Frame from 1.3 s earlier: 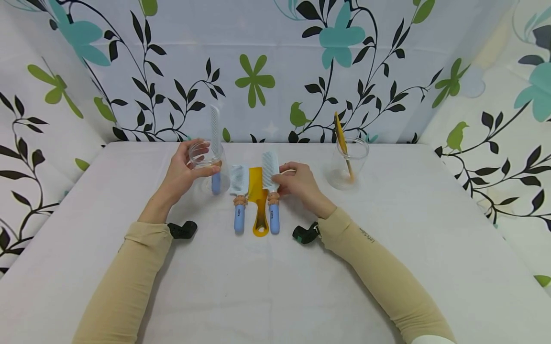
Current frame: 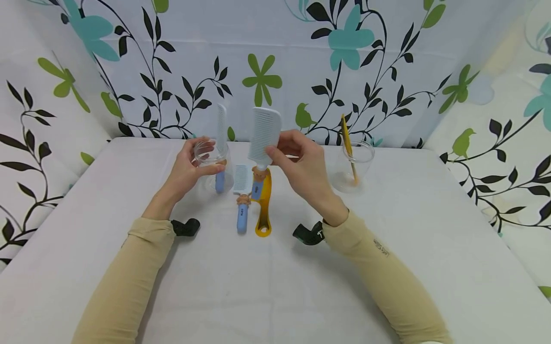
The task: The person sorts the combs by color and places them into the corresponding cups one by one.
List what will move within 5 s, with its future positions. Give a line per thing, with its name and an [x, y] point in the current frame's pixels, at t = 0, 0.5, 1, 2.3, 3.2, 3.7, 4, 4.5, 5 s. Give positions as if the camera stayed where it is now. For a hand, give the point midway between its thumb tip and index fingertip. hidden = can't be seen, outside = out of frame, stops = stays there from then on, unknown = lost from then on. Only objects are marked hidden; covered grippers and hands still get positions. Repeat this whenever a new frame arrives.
light blue comb with bear handle: [263, 158] [240, 138] [233, 122] [224, 139] [218, 141] stops
right hand: [265, 146] [246, 130] [243, 118] [228, 140] [230, 142] [270, 147] [285, 152] [323, 145] [350, 132]

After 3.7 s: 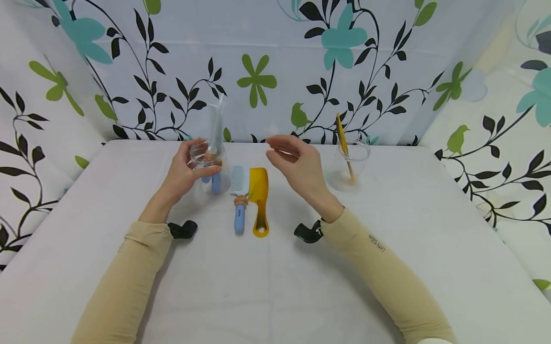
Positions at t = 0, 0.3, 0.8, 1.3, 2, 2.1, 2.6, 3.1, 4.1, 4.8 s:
left hand: [205, 152] [205, 152] [205, 152] [206, 152] [184, 125] [184, 122] [218, 131] [256, 158] [273, 165] [263, 184]
right hand: [264, 147] [279, 151] [318, 144] [344, 131] [341, 146] stops

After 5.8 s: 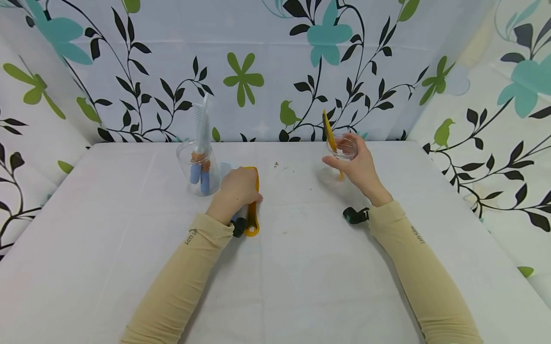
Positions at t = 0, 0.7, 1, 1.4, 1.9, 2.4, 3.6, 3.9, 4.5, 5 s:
yellow comb: [253, 202] [255, 202] [255, 202] [256, 198] [256, 196] [251, 194] [270, 179] [275, 175] [281, 161] [296, 140]
left hand: [253, 192] [253, 193] [255, 195] [256, 191] [256, 187] [250, 182] [268, 163] [271, 161] [273, 150] [288, 135]

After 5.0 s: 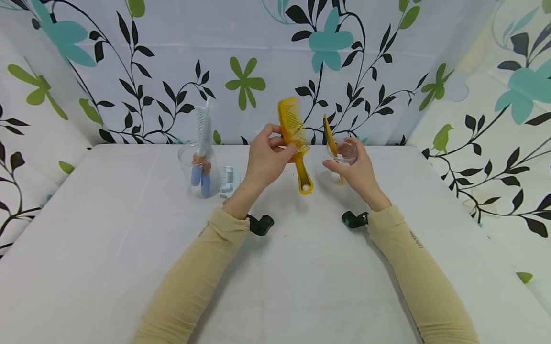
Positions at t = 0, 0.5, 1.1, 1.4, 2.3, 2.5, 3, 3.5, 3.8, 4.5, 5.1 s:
light blue comb with bear handle: [201, 145] [201, 145] [201, 145] [201, 145] [201, 145] [201, 145] [201, 145] [201, 145] [201, 145] [201, 145] [183, 140]
yellow comb: [296, 145] [301, 132] [303, 119] [309, 126] [333, 148] stops
left hand: [288, 141] [290, 130] [293, 120] [299, 124] [316, 132] [317, 134] [318, 135] [288, 129] [256, 124] [204, 127] [170, 130]

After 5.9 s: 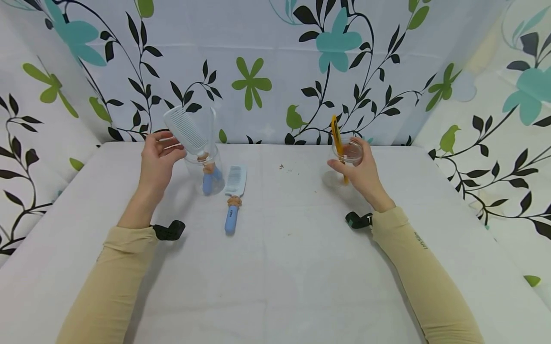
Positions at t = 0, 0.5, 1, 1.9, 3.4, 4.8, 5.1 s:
light blue comb with bear handle: [234, 197] [234, 197] [234, 197] [234, 197] [231, 198] [235, 187] [235, 178]
left hand: [174, 139] [193, 148] [194, 150] stops
right hand: [336, 149] [338, 141] [332, 135] [267, 180] [235, 179] [237, 171] [237, 158]

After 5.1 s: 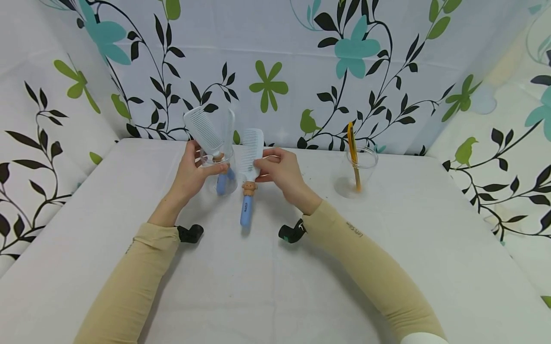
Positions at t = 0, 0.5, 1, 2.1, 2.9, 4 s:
light blue comb with bear handle: [250, 178] [243, 156] [241, 126] [227, 136] [215, 155] [216, 156]
right hand: [252, 159] [248, 136] [249, 117] [229, 131] [219, 147] [265, 167]

